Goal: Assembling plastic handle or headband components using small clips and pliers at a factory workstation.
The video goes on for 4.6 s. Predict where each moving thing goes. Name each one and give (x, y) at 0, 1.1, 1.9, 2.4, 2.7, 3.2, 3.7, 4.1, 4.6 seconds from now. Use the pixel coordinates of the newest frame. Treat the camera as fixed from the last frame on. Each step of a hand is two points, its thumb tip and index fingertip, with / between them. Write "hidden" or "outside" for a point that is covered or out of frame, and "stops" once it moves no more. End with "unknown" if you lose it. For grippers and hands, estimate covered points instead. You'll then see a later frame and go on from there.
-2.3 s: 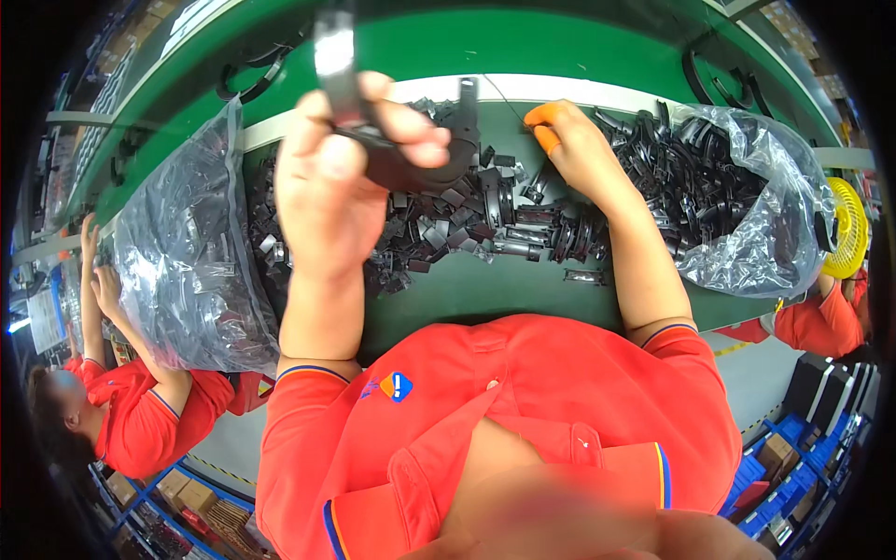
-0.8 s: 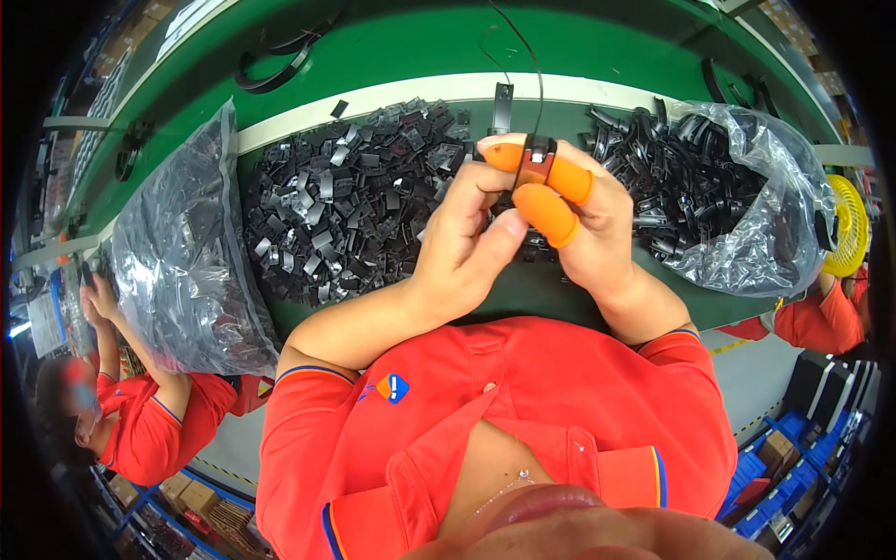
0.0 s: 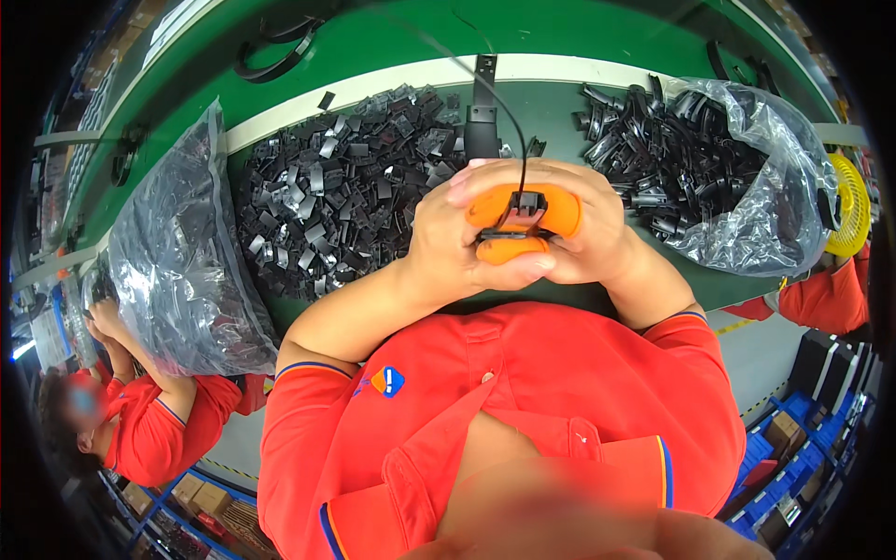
black headband with wire: (484, 151) (573, 13) (716, 54) stops
black headband with wire: (286, 34) (286, 34) (336, 108) (369, 157) (446, 148) (446, 193) (444, 197) (448, 198) (451, 198)
curved black plastic slider cover: hidden hidden hidden (662, 79) (510, 111) (495, 107) (495, 120) (496, 125) (502, 116)
left hand: (547, 267)/(533, 205) (405, 52)/(393, 23) outside (277, 61)/(369, 44) (386, 97)/(434, 80) (416, 102)/(468, 89) (421, 105)/(466, 105) (431, 111)/(464, 108) (433, 111)/(465, 112)
right hand: (493, 241)/(490, 196) (578, 37)/(574, 10) (553, 159)/(542, 146) (675, 95)/(650, 58) (558, 96)/(523, 77) (524, 111)/(511, 72) (568, 74)/(475, 91) (551, 91)/(508, 67) (559, 85)/(528, 70)

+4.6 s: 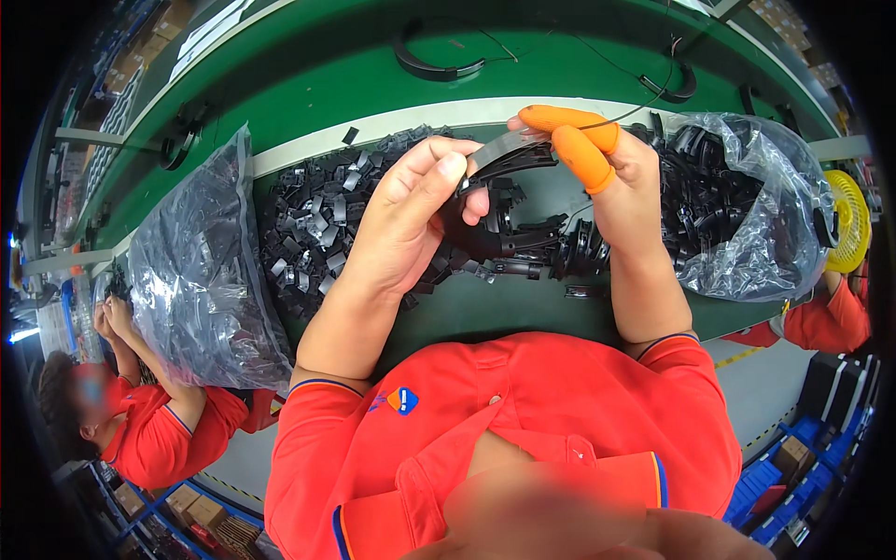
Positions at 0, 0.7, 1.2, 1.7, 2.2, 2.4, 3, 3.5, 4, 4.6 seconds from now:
black headband with wire: (466, 235) (477, 206) (482, 217) (481, 222) (479, 231) (483, 243) (400, 198) (415, 178) (448, 180) (472, 201)
curved black plastic slider cover: (512, 162) (498, 173) (517, 178) (516, 195) (522, 202) (523, 207) (338, 89) (382, 94) (466, 117) (503, 135)
small black plastic clip: hidden hidden hidden hidden hidden hidden hidden (549, 130) (513, 160) (501, 189)
left hand: (453, 157)/(481, 158) (440, 159)/(471, 173) (486, 184)/(488, 193) (507, 226)/(504, 179) (502, 230)/(514, 195) (494, 225)/(521, 212) (308, 133)/(353, 84) (389, 159)/(409, 110) (479, 180)/(471, 135) (502, 200)/(499, 152)
right hand: (563, 134)/(536, 119) (561, 146)/(499, 150) (561, 159)/(510, 159) (531, 157)/(517, 157) (541, 154)/(523, 159) (538, 158)/(518, 163) (536, 201)/(521, 184) (560, 123)/(543, 114) (530, 175)/(527, 135) (524, 171)/(519, 123)

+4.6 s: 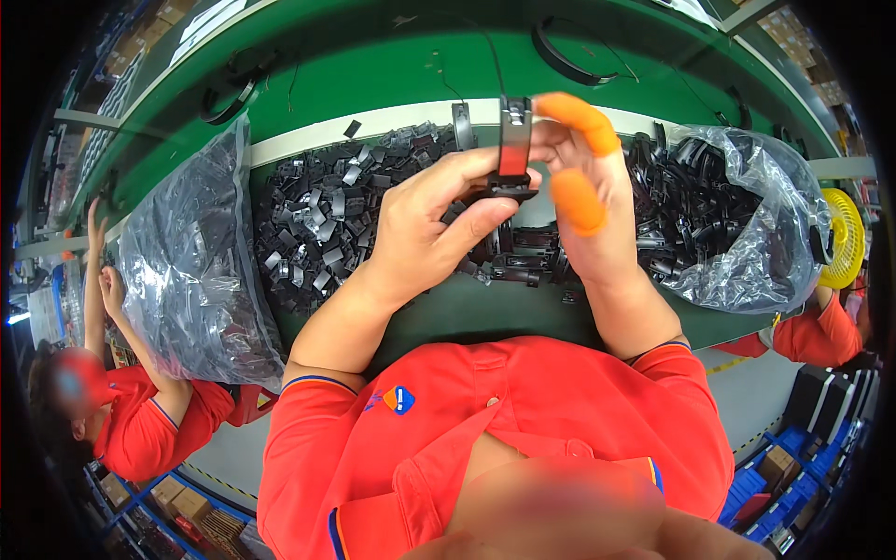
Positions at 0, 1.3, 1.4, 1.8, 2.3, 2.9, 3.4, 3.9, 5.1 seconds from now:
black headband with wire: (483, 203) (519, 209) (502, 214) (482, 227) (415, 264) (589, 69) (676, 92) stops
black headband with wire: (242, 76) (242, 76) (242, 76) (242, 76) (242, 76) (273, 39) (281, 31) (324, 39) (454, 223)
curved black plastic slider cover: (515, 137) (513, 206) (521, 221) (526, 240) (554, 191) hidden hidden hidden hidden
left hand: (511, 203)/(510, 154) (545, 275)/(537, 214) (548, 283)/(530, 216) (551, 294)/(550, 223) (545, 291)/(538, 166) (343, 28)/(339, 25) (283, 17)/(263, 30) outside (438, 162)/(469, 136)
right hand: (536, 175)/(533, 126) (494, 232)/(493, 187) (494, 251)/(492, 207) (498, 258)/(486, 216) (503, 218)/(504, 168) (562, 90)/(563, 60) (563, 209)/(555, 188) (520, 239)/(501, 226) (607, 144)/(608, 129)

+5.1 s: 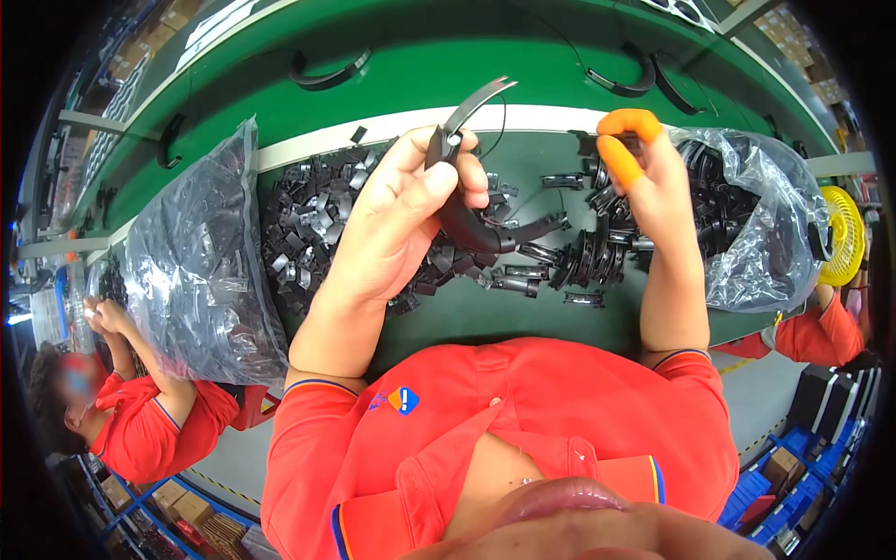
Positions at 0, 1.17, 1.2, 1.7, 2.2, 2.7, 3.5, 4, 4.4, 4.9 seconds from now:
black headband with wire: (459, 221) (478, 236) (477, 236) (471, 231) (474, 221) (487, 206) (493, 199) (488, 230) (502, 247) (365, 199)
curved black plastic slider cover: (591, 143) (521, 172) (519, 173) (516, 158) (514, 163) (495, 170) (509, 191) (517, 204) (531, 212) (270, 88)
left hand: (444, 163)/(473, 139) (463, 158)/(496, 157) (462, 158)/(495, 157) (453, 152)/(487, 150) (459, 154)/(487, 156) (439, 149)/(475, 158) (510, 214)/(501, 194) (505, 239)/(511, 203) (502, 233)/(533, 213) (246, 150)/(295, 89)
right hand: (605, 146)/(606, 131) (575, 118)/(491, 150) (573, 118)/(496, 139) (567, 149)/(547, 122) (555, 138)/(542, 125) (573, 140)/(515, 143) (522, 182)/(510, 165) (533, 171)/(515, 170) (548, 165)/(518, 172) (534, 175)/(525, 160)

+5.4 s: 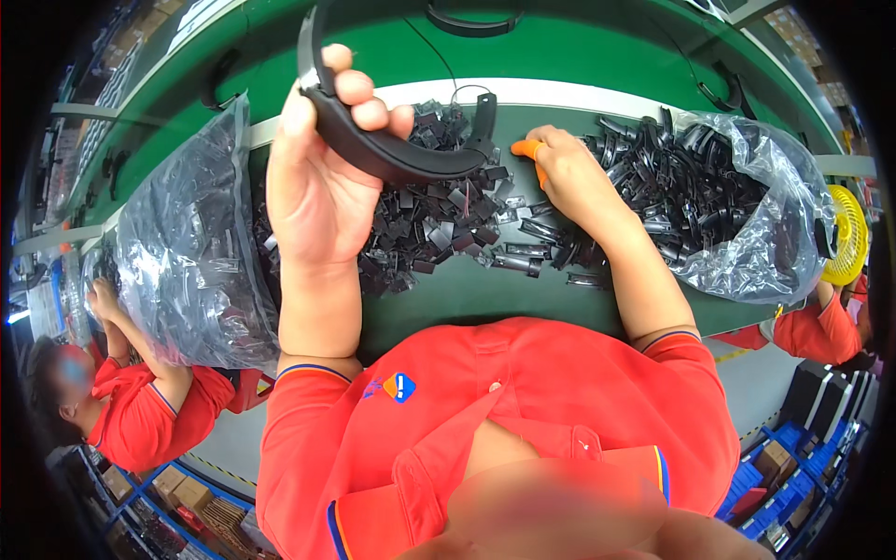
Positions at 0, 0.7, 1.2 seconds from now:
black headband with wire: (378, 154) (466, 139) (464, 163)
curved black plastic slider cover: (315, 45) (451, 71) (475, 90)
small black plastic clip: hidden (535, 131) (503, 147)
left hand: (279, 109)/(336, 52) (461, 131)/(465, 89) (493, 165)/(480, 108)
right hand: (546, 165)/(526, 146) (544, 137)/(527, 112) (518, 160)/(523, 131)

